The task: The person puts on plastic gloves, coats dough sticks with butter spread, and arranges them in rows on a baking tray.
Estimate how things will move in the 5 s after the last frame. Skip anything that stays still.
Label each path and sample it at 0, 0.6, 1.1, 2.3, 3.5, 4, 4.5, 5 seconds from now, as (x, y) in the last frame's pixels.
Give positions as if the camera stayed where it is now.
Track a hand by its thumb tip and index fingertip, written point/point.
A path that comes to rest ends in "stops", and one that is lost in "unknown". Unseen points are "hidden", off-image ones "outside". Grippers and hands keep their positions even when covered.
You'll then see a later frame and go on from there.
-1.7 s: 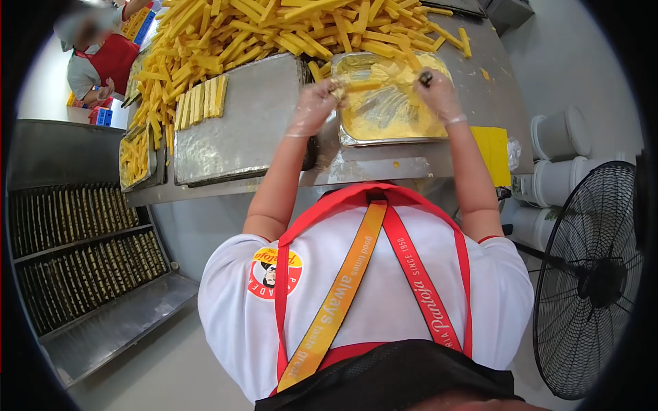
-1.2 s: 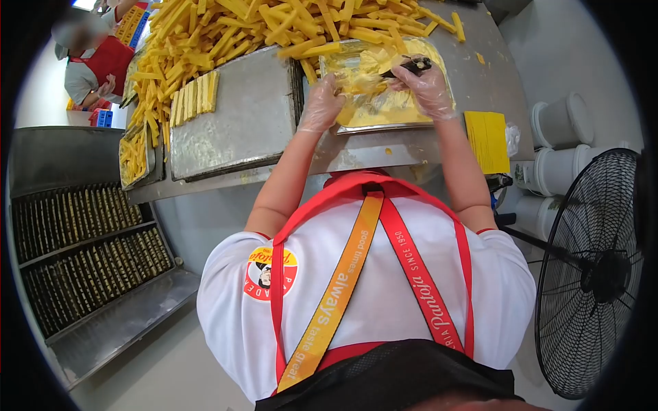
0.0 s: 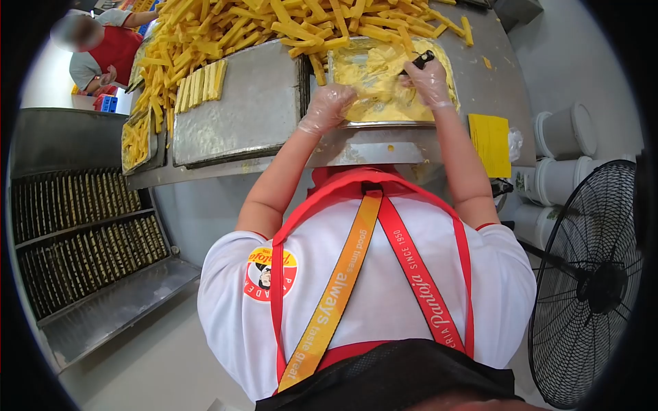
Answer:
black-handled spatula: (414, 65) (427, 70) (403, 80) (408, 61) (406, 66) (420, 68) (418, 73) (397, 83)
yellow dough stick: (368, 88) (259, 66) (225, 73) stops
yellow dough stick: hidden hidden hidden (232, 60) (366, 83) (369, 85) (306, 67) (236, 69)
left hand: (350, 101)/(352, 96) (258, 91)/(255, 91) (220, 93)/(214, 95) (240, 58)/(227, 60) (351, 90)/(350, 73) (353, 91)/(351, 85) (298, 84)/(294, 82) (239, 88)/(230, 91)
right hand: (404, 61)/(406, 66) (416, 69)/(419, 74) (390, 81)/(397, 83) (396, 63)/(398, 64) (401, 66)/(402, 63) (406, 70)/(410, 68) (410, 71)/(412, 74) (386, 85)/(390, 86)

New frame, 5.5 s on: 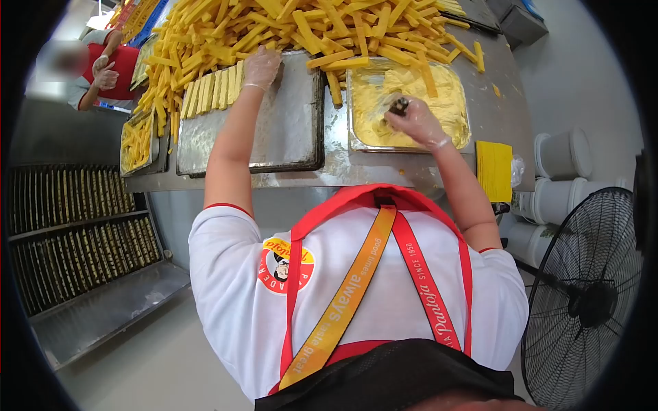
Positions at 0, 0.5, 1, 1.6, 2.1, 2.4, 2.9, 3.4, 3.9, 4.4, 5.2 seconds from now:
black-handled spatula: (397, 106) (438, 87) (436, 95) (438, 100) (442, 109) (422, 117) (391, 105) (444, 92) (441, 98) (430, 100) (428, 98)
yellow dough stick: hidden (320, 42) (389, 110) (388, 112) (281, 81) (257, 77) (258, 83) stops
yellow dough stick: hidden hidden hidden (331, 59) (331, 59) (331, 59) (335, 58) (353, 69) (388, 112) (388, 113) (384, 106)
left hand: (273, 62)/(274, 59) (309, 44)/(313, 30) (370, 116)/(366, 104) (371, 117)/(366, 106) (279, 102)/(270, 102) (258, 98)/(251, 98) (314, 69)/(314, 57) (336, 88)/(334, 72) (369, 116)/(363, 109) (375, 118)/(371, 108) (367, 116)/(363, 112)
right hand: (397, 108)/(400, 108) (426, 93)/(430, 93) (428, 96)/(430, 93) (428, 100)/(430, 99) (433, 107)/(434, 107) (409, 118)/(412, 117) (391, 106)/(394, 104) (432, 97)/(437, 96) (430, 100)/(432, 98) (420, 100)/(422, 98) (423, 95)/(422, 95)

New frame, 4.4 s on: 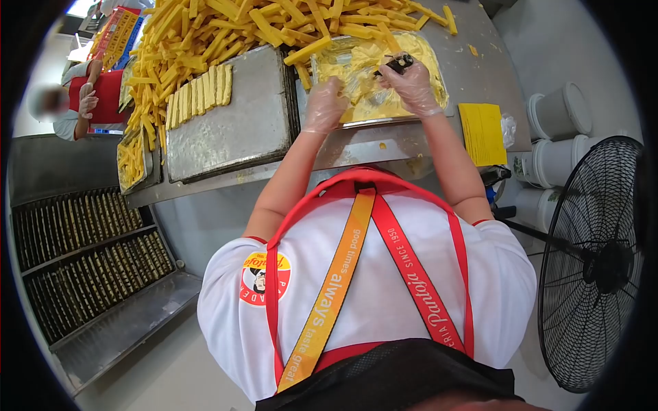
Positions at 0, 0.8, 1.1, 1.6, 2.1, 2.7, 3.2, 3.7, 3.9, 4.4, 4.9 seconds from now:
black-handled spatula: (393, 67) (389, 64) (392, 58) (402, 54) (402, 67) (402, 55) (384, 66) (404, 66) (392, 56) (386, 62) (403, 62)
yellow dough stick: (356, 88) (349, 82) (351, 78) (356, 84) (307, 71) (234, 76) stops
yellow dough stick: (308, 50) (308, 50) (308, 50) (308, 50) (308, 50) (308, 50) (308, 44) (344, 81) stops
left hand: (343, 96)/(338, 87) (334, 95)/(331, 92) (336, 93)/(337, 87) (334, 94)/(332, 85) (298, 84)/(297, 86) (244, 92)/(225, 85) (289, 61)/(286, 51) (325, 90)/(326, 80) (330, 87)/(325, 76) (332, 88)/(327, 77) (327, 92)/(324, 85)
right hand: (382, 68)/(385, 66) (382, 62)/(383, 63) (385, 57)/(384, 58) (387, 54)/(388, 57) (389, 65)/(394, 66) (389, 59)/(391, 59) (377, 68)/(379, 62) (399, 79)/(399, 70) (380, 61)/(383, 57) (379, 60)/(381, 59) (390, 62)/(393, 61)

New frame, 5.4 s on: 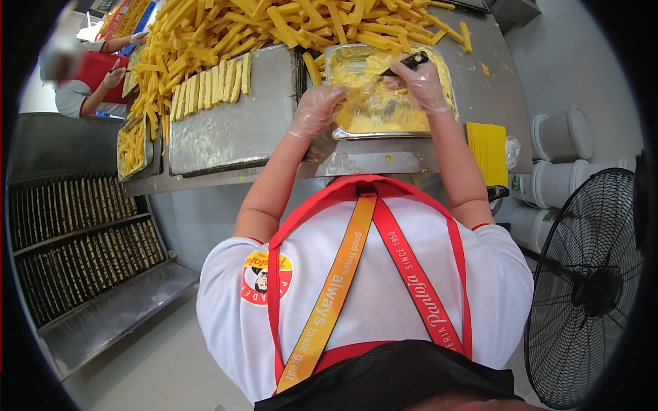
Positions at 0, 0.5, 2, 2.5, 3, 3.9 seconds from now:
black-handled spatula: (404, 65) (412, 76) (421, 61) (405, 75) (403, 77) (416, 72)
yellow dough stick: (360, 89) (255, 72) stops
yellow dough stick: hidden hidden (355, 88) (359, 89) (360, 91) (305, 68)
left hand: (343, 104)/(345, 93) (257, 91)/(250, 93) (339, 96)/(336, 79) (341, 96)/(339, 80) (341, 101)/(337, 98) (298, 86)/(292, 88)
right hand: (393, 63)/(393, 66) (402, 73)/(403, 78) (412, 64)/(418, 64) (395, 72)/(395, 70) (395, 74)/(397, 74) (406, 71)/(407, 78)

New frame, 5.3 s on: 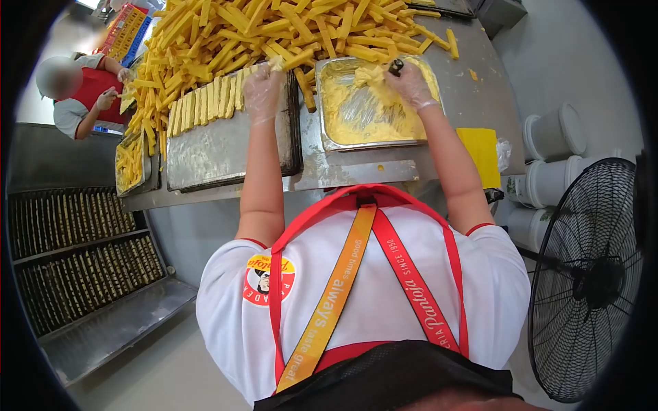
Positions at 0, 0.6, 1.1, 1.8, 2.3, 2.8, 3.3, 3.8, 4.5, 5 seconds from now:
black-handled spatula: (395, 68) (396, 81) (406, 85) (405, 86) (400, 92) (370, 95) (385, 73) (394, 70) (397, 79) (395, 79)
yellow dough stick: (296, 61) (364, 107) (364, 108) (352, 109) (264, 82) stops
yellow dough stick: hidden hidden hidden hidden hidden hidden (295, 53) (345, 98) (353, 101) (356, 102)
left hand: (277, 71)/(276, 65) (345, 110)/(342, 101) (350, 117)/(343, 109) (334, 118)/(327, 114) (270, 102)/(261, 104) (297, 70)/(294, 58) (292, 60)/(286, 56) (330, 105)/(323, 93) (341, 110)/(335, 104) (338, 115)/(339, 110)
right hand: (384, 74)/(391, 74) (389, 81)/(390, 82) (393, 91)/(397, 88) (394, 88)/(396, 92) (387, 96)/(391, 97) (363, 99)/(367, 97) (377, 82)/(377, 80) (386, 75)/(390, 72) (385, 81)/(388, 79) (388, 76)/(386, 79)

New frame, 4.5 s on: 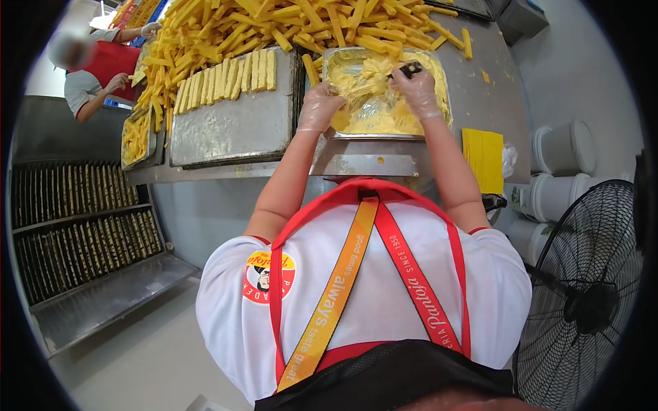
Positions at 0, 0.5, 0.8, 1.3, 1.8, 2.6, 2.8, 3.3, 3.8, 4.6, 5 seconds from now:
black-handled spatula: (404, 72) (400, 71) (401, 66) (412, 75) (383, 87) (400, 60) (393, 83) (410, 73) (405, 79) (403, 72) (406, 69)
yellow dough stick: (356, 90) (358, 91) (361, 93) (280, 66) stops
yellow dough stick: hidden hidden hidden hidden hidden (314, 43) (349, 83) (360, 91) (359, 95) (365, 95) (356, 84)
left hand: (343, 98)/(339, 92) (340, 104)/(342, 98) (341, 106)/(345, 99) (285, 86)/(277, 88) (281, 73)/(267, 69) (302, 52)/(301, 49) (331, 87)/(332, 79) (343, 96)/(340, 81) (342, 102)/(336, 93) (344, 107)/(349, 102) (344, 109)/(347, 98)
right hand: (392, 74)/(396, 71) (393, 67)/(391, 70) (391, 65)/(392, 71) (403, 77)/(404, 83) (376, 89)/(379, 91) (388, 65)/(394, 65) (386, 93)/(391, 90) (396, 74)/(398, 74) (394, 77)/(396, 79) (395, 73)/(395, 77) (393, 68)/(396, 71)

